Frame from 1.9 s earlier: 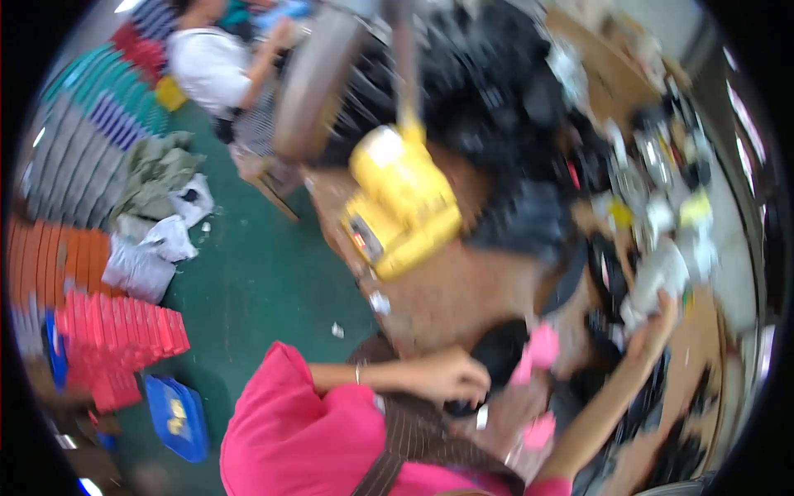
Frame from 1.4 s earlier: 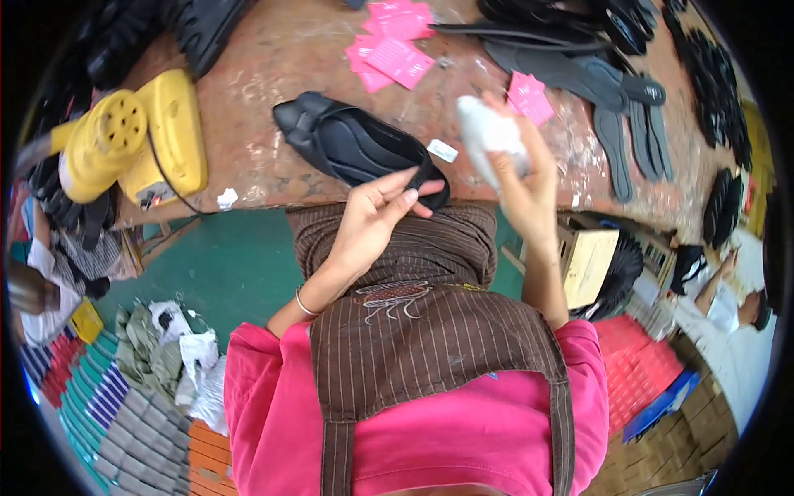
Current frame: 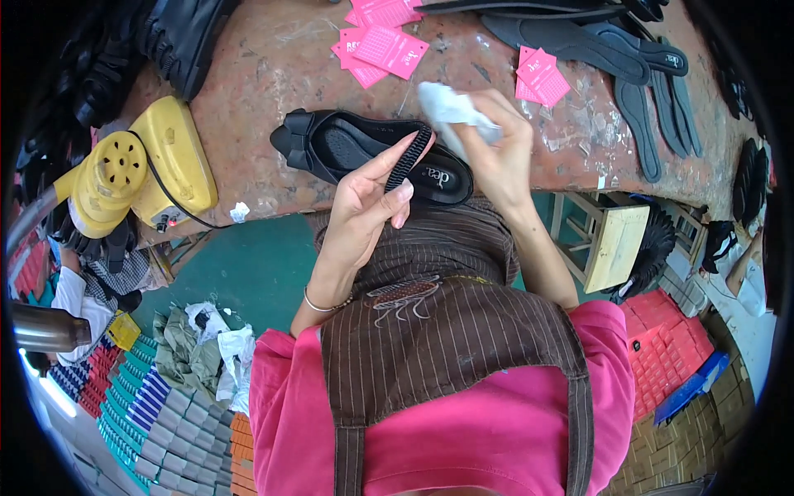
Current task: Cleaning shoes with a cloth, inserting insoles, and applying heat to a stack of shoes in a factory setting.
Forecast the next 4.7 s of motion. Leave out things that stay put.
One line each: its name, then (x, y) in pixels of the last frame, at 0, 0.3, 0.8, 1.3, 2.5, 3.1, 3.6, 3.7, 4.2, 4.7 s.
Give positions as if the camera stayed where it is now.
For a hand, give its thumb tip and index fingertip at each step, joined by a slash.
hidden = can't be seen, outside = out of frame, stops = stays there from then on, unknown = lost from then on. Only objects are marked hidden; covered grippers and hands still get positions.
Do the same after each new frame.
white cloth: (454, 114) (469, 123) (471, 121) (374, 186) (401, 154) (376, 215) (406, 110) (420, 100) (406, 165) (408, 168)
black slingback shoe with bow: (370, 154) (356, 154) (360, 147) (334, 150) (326, 164) (312, 161) (332, 183) (325, 172) (325, 181) (324, 182)
left hand: (412, 191)/(415, 137) (385, 158)/(399, 139) (378, 154)/(393, 122) (311, 159)/(384, 124) (297, 155)/(379, 132) (294, 167)/(372, 145) (304, 189)/(367, 153) (319, 193)/(359, 149) (338, 195)/(352, 190) (337, 196)/(355, 181)
right hand: (455, 119)/(449, 100) (464, 118)/(457, 106) (461, 116)/(458, 97) (397, 173)/(399, 151) (415, 157)/(388, 147) (386, 206)/(367, 206) (415, 108)/(394, 97) (417, 106)/(406, 90) (404, 133)/(383, 131) (410, 134)/(383, 131)

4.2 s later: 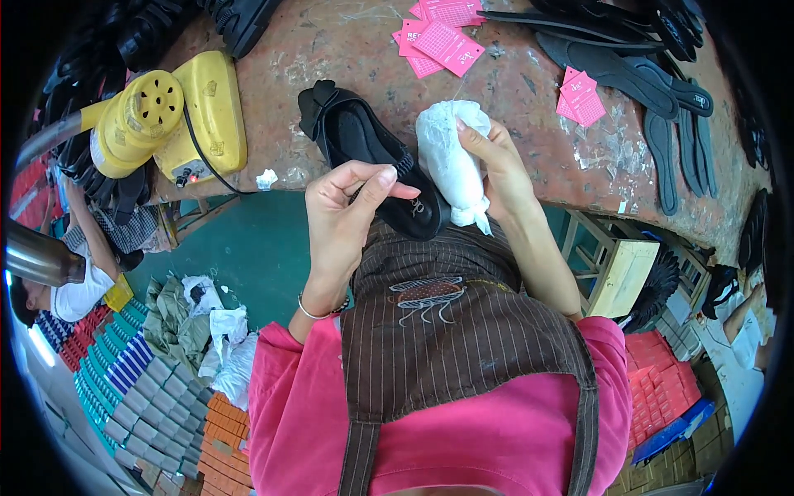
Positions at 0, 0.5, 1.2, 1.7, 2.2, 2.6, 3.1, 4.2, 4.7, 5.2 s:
white cloth: (452, 155) (453, 158) (470, 149) (475, 146) (438, 125) (482, 101) (491, 122) (477, 90) (417, 185) (453, 282)
black slingback shoe with bow: (372, 155) (372, 155) (375, 146) (376, 143) (388, 113) (387, 110) (391, 112) (381, 118) (363, 122) (363, 239)
left hand: (384, 171)/(397, 169) (383, 171)/(401, 161) (395, 187)/(414, 141) (408, 205)/(422, 138) (418, 119)/(440, 87) (461, 138)/(454, 88) (467, 157)/(473, 109) (439, 162)/(453, 120) (400, 199)/(371, 133) (374, 284)/(394, 267)
right hand: (456, 124)/(434, 120) (461, 126)/(433, 120) (481, 117)/(454, 107) (486, 111)/(463, 102) (432, 122)/(450, 116) (478, 53)/(488, 65) (489, 88)/(493, 90) (462, 73)/(478, 72) (415, 192)/(412, 167) (470, 277)/(462, 261)

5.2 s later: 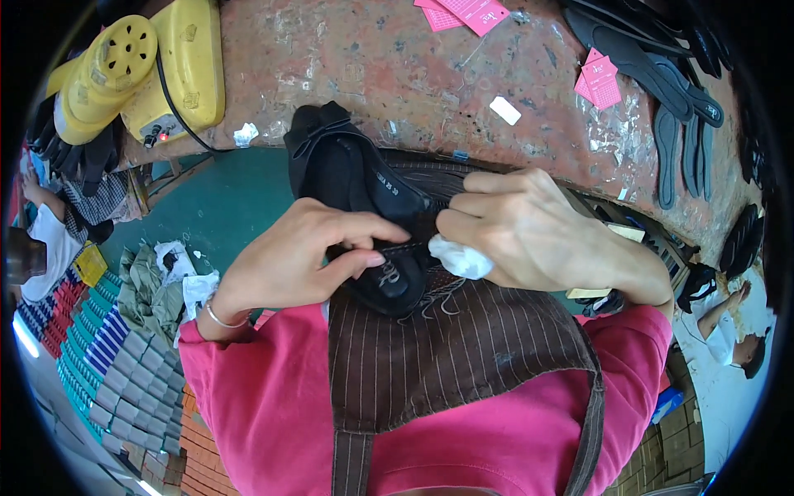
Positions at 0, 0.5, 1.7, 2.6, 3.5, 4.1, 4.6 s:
white cloth: (460, 258) (478, 254) (480, 271) (478, 260) (577, 129) (556, 40) hidden
black slingback shoe with bow: (360, 205) (355, 209) (359, 230) (394, 208) (320, 307) (335, 48) (345, 45)
left hand: (371, 257)/(395, 238) (358, 264)/(362, 263) (372, 292)/(367, 275) (378, 305)/(365, 295) (313, 98)/(409, 158) (417, 105)/(416, 95) (420, 100)/(433, 74)
right hand: (479, 253)/(472, 236) (483, 253)/(475, 236) (475, 274)/(463, 252) (480, 267)/(436, 251) (561, 71)/(536, 60) (585, 32)/(541, 14) unknown

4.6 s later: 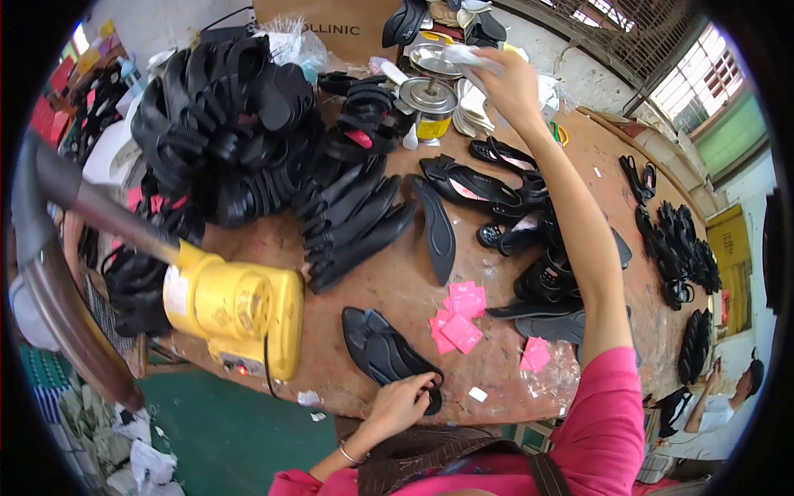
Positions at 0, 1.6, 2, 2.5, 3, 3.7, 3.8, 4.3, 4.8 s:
white cloth: (466, 58) (513, 268) (425, 398) (430, 372) (436, 365) (455, 398) (458, 403) (456, 401) (437, 373)
black slingback shoe with bow: (388, 357) (387, 352) (399, 360) (396, 362) (402, 367) (409, 369) (409, 369) (402, 364) (394, 363)
left hand: (428, 393)/(435, 376) (423, 396)/(422, 365) (423, 404)/(422, 361) (417, 407)/(421, 358) (417, 407)/(421, 355) (442, 395)/(436, 391) (439, 399)/(436, 397) (428, 401)/(433, 383) (424, 406)/(430, 388)
right hand: (477, 73)/(478, 56) (503, 252)/(497, 227) (435, 403)/(432, 378) (433, 387)/(434, 365) (441, 378)/(439, 360) (460, 388)/(444, 382) (462, 392)/(448, 386) (458, 405)/(461, 388) (440, 385)/(437, 370)

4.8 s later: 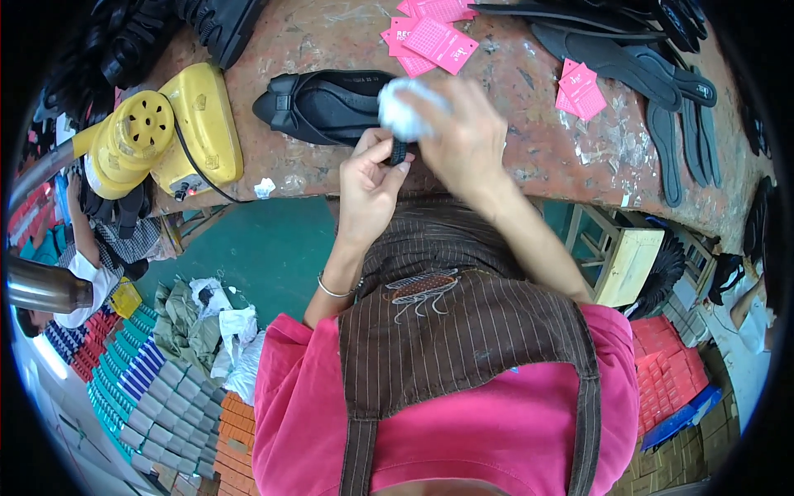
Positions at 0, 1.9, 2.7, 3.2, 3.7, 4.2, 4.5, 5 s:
white cloth: (407, 109) (464, 110) (400, 109) (383, 169) (452, 103) (397, 165) (388, 163) outside
black slingback shoe with bow: (337, 108) (338, 137) (326, 137) (327, 137) (331, 133) (328, 141) (310, 125) (346, 142)
left hand: (406, 165)/(410, 136) (373, 154)/(405, 159) (364, 161)/(380, 131) (355, 167)/(379, 150) (314, 158)/(384, 132) (301, 164)/(380, 140) (289, 153)/(371, 121) (366, 171)/(368, 198)
right hand: (420, 129)/(400, 101) (440, 92)/(440, 81) (389, 112)/(383, 94) (380, 179)/(357, 152) (427, 93)/(427, 77) (410, 176)/(376, 152) (410, 169)/(365, 149) unknown

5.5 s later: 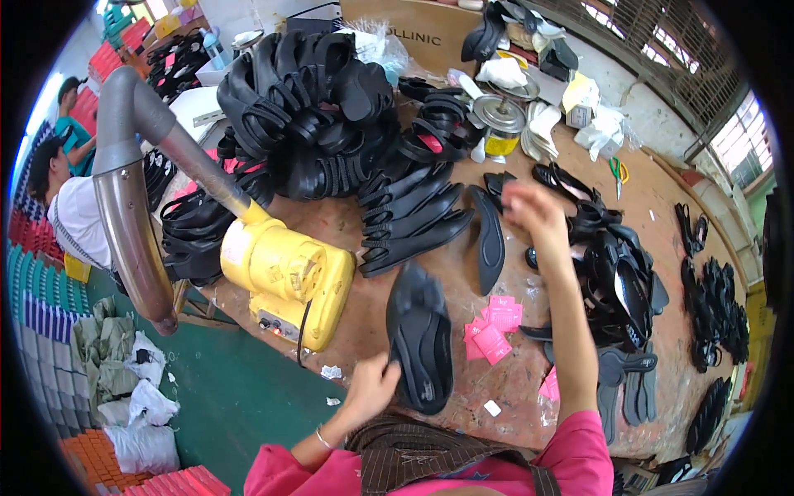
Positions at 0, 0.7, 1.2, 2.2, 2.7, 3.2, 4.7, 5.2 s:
black slingback shoe with bow: (419, 337) (281, 63) hidden hidden hidden hidden hidden hidden
black shoe with pink lining: (623, 288) (623, 288) (509, 325) (442, 375) (442, 375) (442, 375) (439, 366) (401, 375)
dark grey insole: (572, 329) (572, 329) (572, 329) (593, 365) (586, 398) (609, 417) (578, 398) (453, 394)
dark grey insole: (584, 355) (584, 355) (584, 355) (537, 362) (521, 350) stops
dark grey insole: (632, 354) (632, 354) (632, 354) (619, 359) (610, 363) (603, 365) (610, 317) (610, 317)
left hand: (399, 363)/(387, 372) (257, 77)/(251, 55) (490, 313)/(497, 310) (454, 345)/(457, 318) (565, 379)/(578, 333) (599, 381)/(610, 349) (398, 398)/(406, 386) (359, 381)/(350, 360)
right hand: (513, 203)/(507, 190) (620, 371)/(634, 353) (504, 392)/(515, 381) (599, 361)/(597, 347) (587, 391)/(579, 368) (611, 410)/(608, 385) (593, 393)/(601, 353) (427, 401)/(420, 385)

